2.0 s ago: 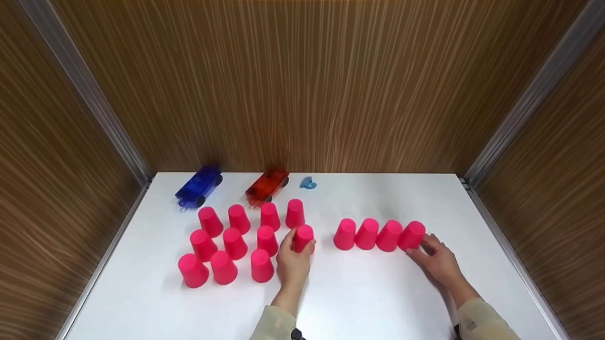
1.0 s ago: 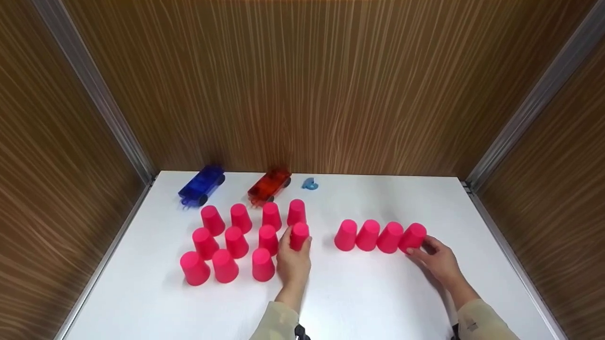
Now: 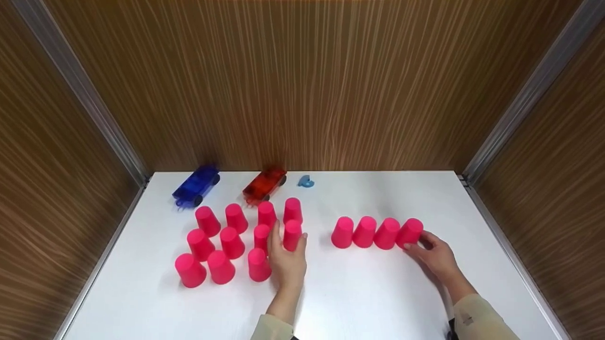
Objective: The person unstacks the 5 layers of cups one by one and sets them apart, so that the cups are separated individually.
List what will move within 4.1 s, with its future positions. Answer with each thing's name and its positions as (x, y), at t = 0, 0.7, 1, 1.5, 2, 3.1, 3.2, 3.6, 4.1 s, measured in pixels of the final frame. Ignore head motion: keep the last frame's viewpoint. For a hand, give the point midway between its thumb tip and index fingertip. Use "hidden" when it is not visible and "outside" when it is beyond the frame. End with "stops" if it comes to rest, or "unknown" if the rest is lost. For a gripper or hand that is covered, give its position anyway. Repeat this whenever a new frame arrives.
pink plastic cup: (342, 232) (342, 232) (342, 232) (342, 232) (332, 239) (291, 261) stops
left hand: (299, 224) (347, 215) (349, 218) (349, 224) (339, 231) (298, 253) stops

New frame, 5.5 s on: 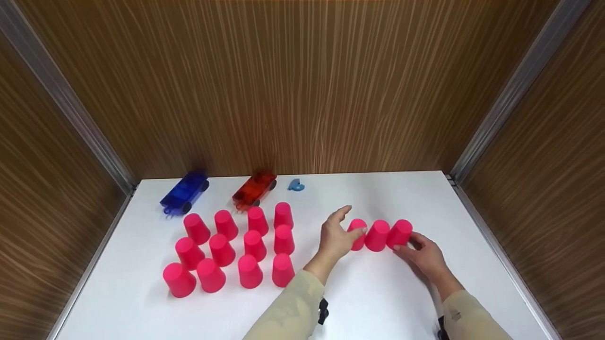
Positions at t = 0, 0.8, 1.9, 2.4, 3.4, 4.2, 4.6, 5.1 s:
pink plastic cup: (356, 233) (341, 228) (310, 217) stops
pink plastic cup: (377, 235) (377, 235) (377, 235) (377, 235) (379, 236) (338, 261) (329, 263) (326, 265)
left hand: (362, 214) (348, 218) (317, 208) (348, 199) (387, 226) (344, 248) (338, 253) (335, 254)

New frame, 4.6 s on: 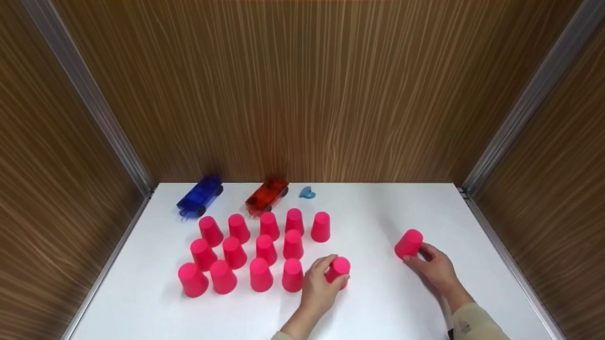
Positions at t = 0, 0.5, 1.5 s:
pink plastic cup: (408, 244) (409, 244) (362, 234)
right hand: (415, 248) (415, 247) (368, 236)

